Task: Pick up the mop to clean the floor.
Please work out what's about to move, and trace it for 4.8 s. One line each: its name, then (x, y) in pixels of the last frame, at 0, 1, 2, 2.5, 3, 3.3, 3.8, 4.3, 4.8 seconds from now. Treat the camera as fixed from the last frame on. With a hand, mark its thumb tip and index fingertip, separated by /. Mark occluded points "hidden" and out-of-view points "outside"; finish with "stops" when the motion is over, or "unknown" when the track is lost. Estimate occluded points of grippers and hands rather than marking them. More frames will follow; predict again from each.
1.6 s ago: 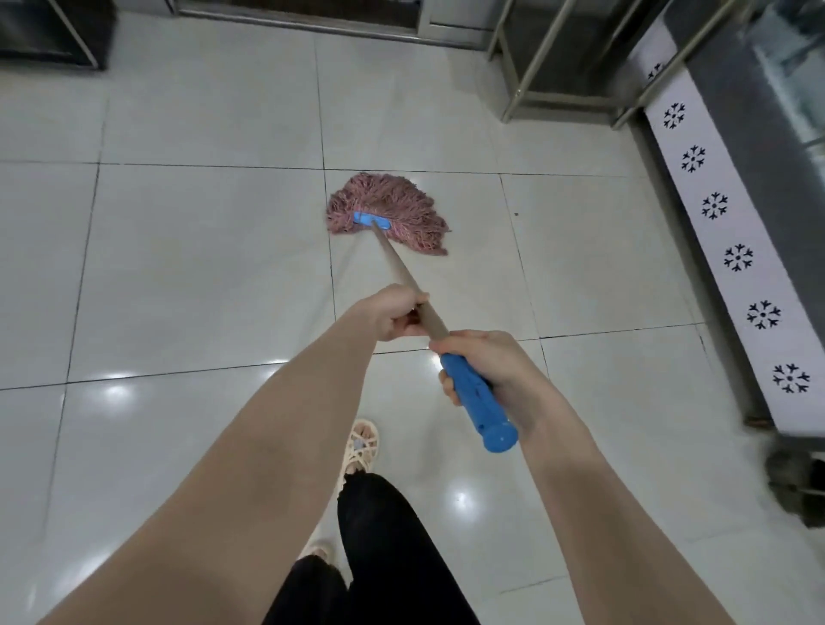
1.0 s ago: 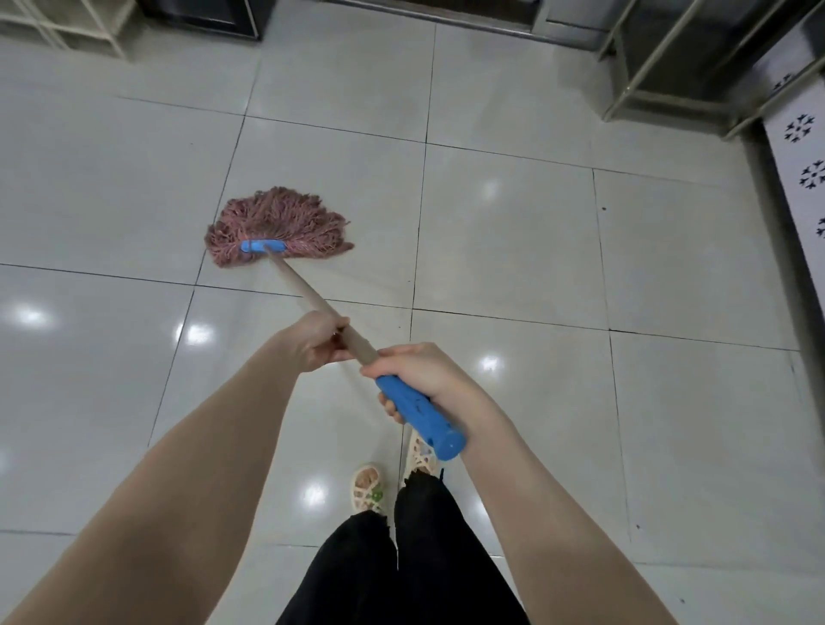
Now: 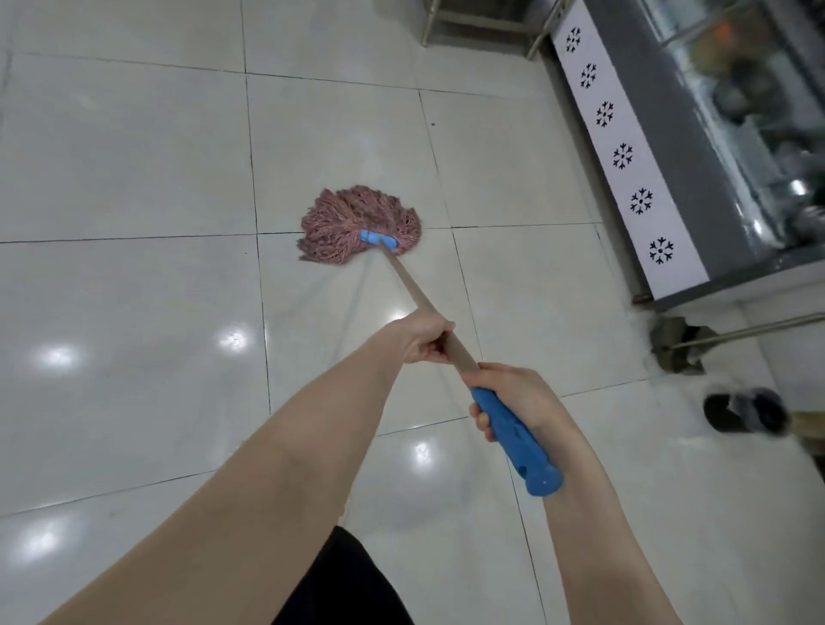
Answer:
pink string mop with blue grip: (411, 285) outside outside (453, 413) (359, 121) (339, 39) outside outside outside
left hand: (450, 327)/(450, 331) (98, 603)/outside outside/(542, 624) (482, 420)/(488, 431) (393, 169)/(394, 173) (368, 92)/(369, 102) outside outside outside
right hand: (459, 376)/(456, 381) outside outside (538, 520)/(536, 519) (402, 161)/(403, 169) (371, 67)/(373, 81) outside outside outside

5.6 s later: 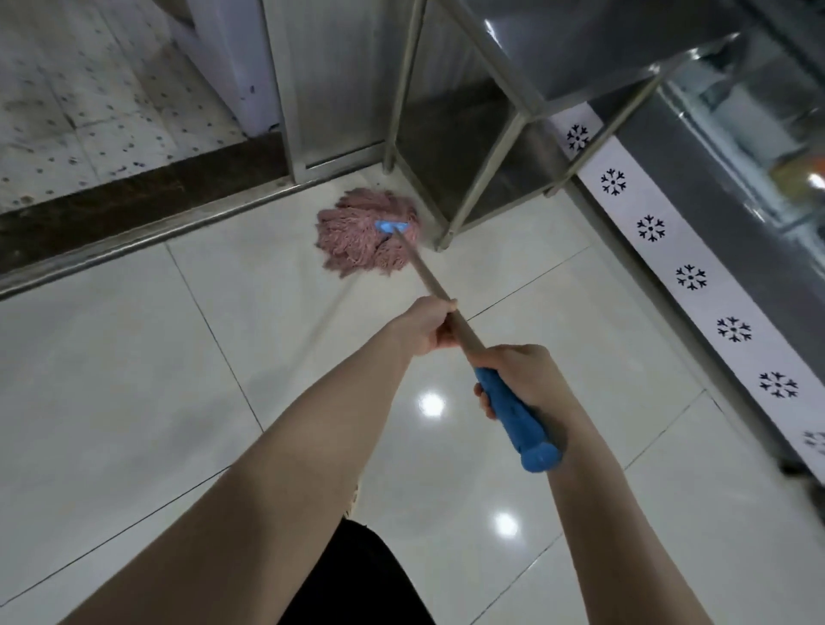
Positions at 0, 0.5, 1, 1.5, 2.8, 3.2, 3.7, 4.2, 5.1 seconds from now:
pink string mop with blue grip: (427, 274) (381, 258) (30, 420) outside (743, 570) (731, 380) (753, 245) outside outside
left hand: (456, 307)/(459, 314) (419, 286)/(418, 291) (172, 397)/(181, 393) (122, 522)/(136, 515) (722, 586)/(698, 575) (709, 410)/(693, 409) (737, 289)/(717, 292) outside (809, 331)/(790, 331)
right hand: (469, 357)/(473, 369) (422, 330)/(431, 338) (131, 502)/(161, 510) outside outside (787, 473)/(795, 489) (820, 303)/(814, 314) outside outside

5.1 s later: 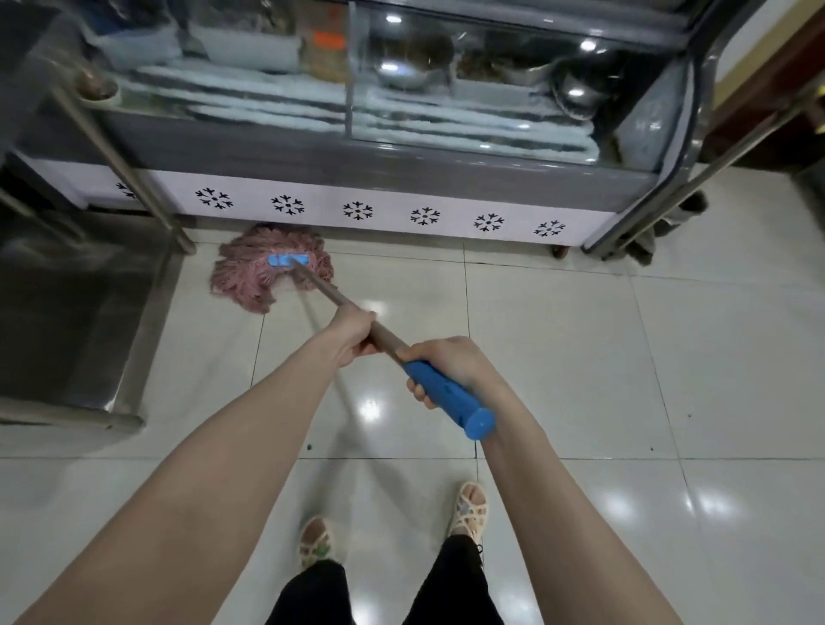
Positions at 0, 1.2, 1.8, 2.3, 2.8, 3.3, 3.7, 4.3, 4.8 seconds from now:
pink string mop with blue grip: (329, 290) (589, 351) (501, 443) (801, 470) outside outside outside outside outside
left hand: (373, 313)/(370, 315) (586, 369)/(589, 370) (508, 452)/(511, 449) (785, 487)/(783, 481) outside outside outside outside outside
right hand: (399, 355)/(406, 367) (667, 430)/(673, 439) (622, 531)/(617, 534) outside outside outside outside outside outside

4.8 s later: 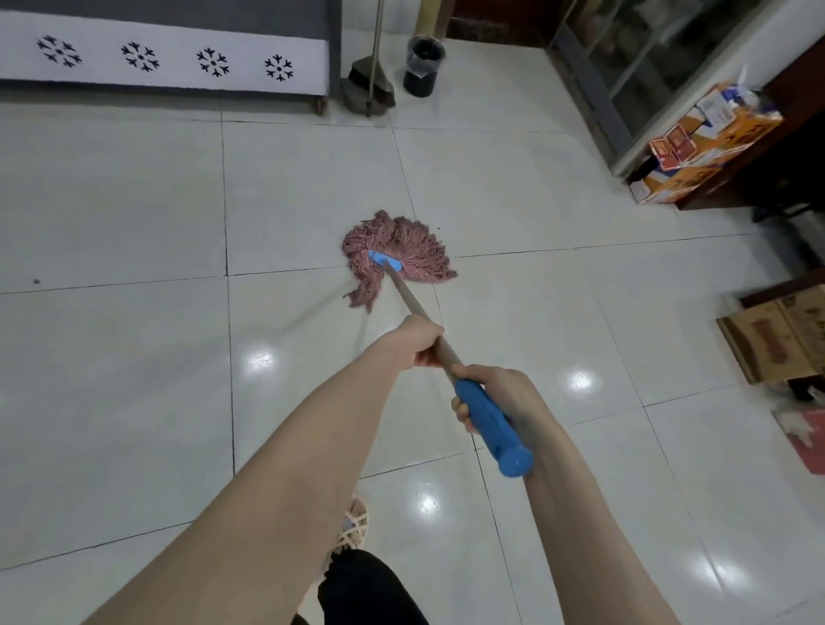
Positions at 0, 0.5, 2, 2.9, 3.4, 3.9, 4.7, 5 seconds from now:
pink string mop with blue grip: (409, 296) (84, 361) outside outside outside outside outside outside
left hand: (440, 330)/(442, 334) (162, 375)/(168, 380) outside outside outside (10, 534)/(26, 524) outside outside
right hand: (449, 372)/(455, 386) (113, 452)/(136, 453) outside outside outside outside outside outside

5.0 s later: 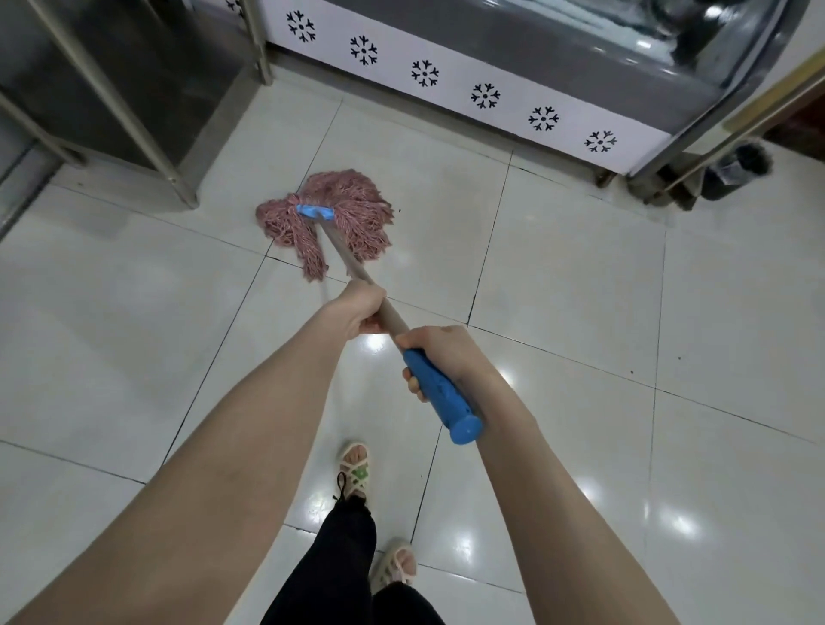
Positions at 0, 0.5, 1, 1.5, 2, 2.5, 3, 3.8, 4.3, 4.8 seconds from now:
pink string mop with blue grip: (347, 255) (473, 327) (573, 389) (557, 224) (509, 60) outside outside (594, 43) (698, 111) (818, 184)
left hand: (380, 295)/(379, 296) (503, 366)/(499, 365) (580, 418)/(575, 416) (575, 267)/(571, 269) (518, 113)/(516, 120) (508, 44)/(503, 52) (603, 55)/(591, 69) (594, 109)/(588, 115) (691, 170)/(683, 173) (800, 236)/(797, 239)
right hand: (400, 341)/(403, 353) (539, 445)/(529, 449) (626, 517)/(628, 532) (632, 284)/(631, 298) (555, 85)/(554, 102) (544, 7)/(546, 20) (656, 9)/(656, 21) (655, 75)/(648, 92) (781, 160)/(780, 172) outside

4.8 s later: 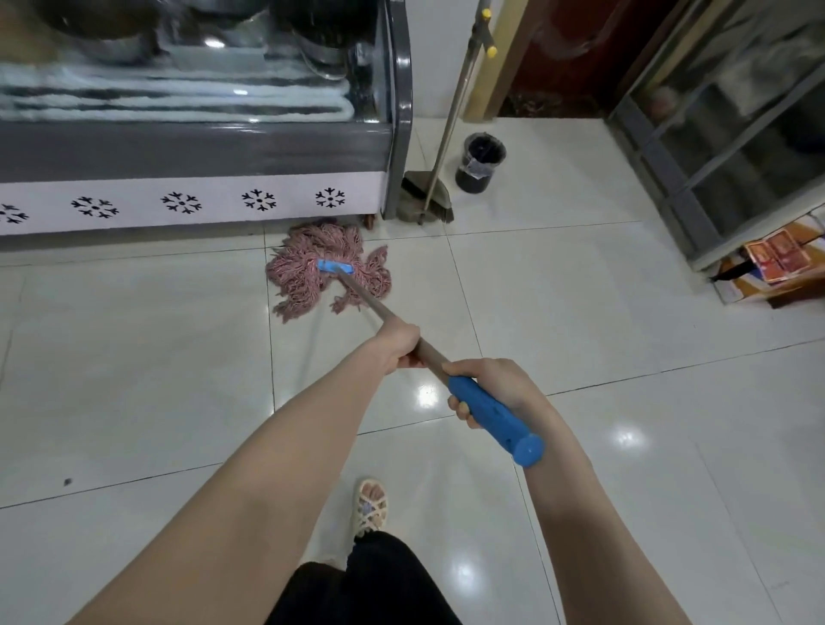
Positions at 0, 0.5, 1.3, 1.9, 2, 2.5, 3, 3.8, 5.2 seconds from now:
pink string mop with blue grip: (370, 299) (272, 382) (220, 205) (352, 250) (369, 262) (417, 297) (636, 343) (644, 509) outside
left hand: (414, 333)/(416, 333) (324, 395)/(328, 396) (262, 240)/(268, 241) (391, 288)/(395, 291) (406, 298)/(407, 300) (447, 337)/(451, 334) (640, 374)/(634, 374) (650, 524)/(638, 519) outside
right hand: (442, 369)/(449, 385) (343, 460)/(352, 474) (264, 239)/(272, 247) (389, 313)/(393, 323) (408, 324)/(412, 335) (494, 370)/(498, 385) (729, 425)/(735, 435) outside outside

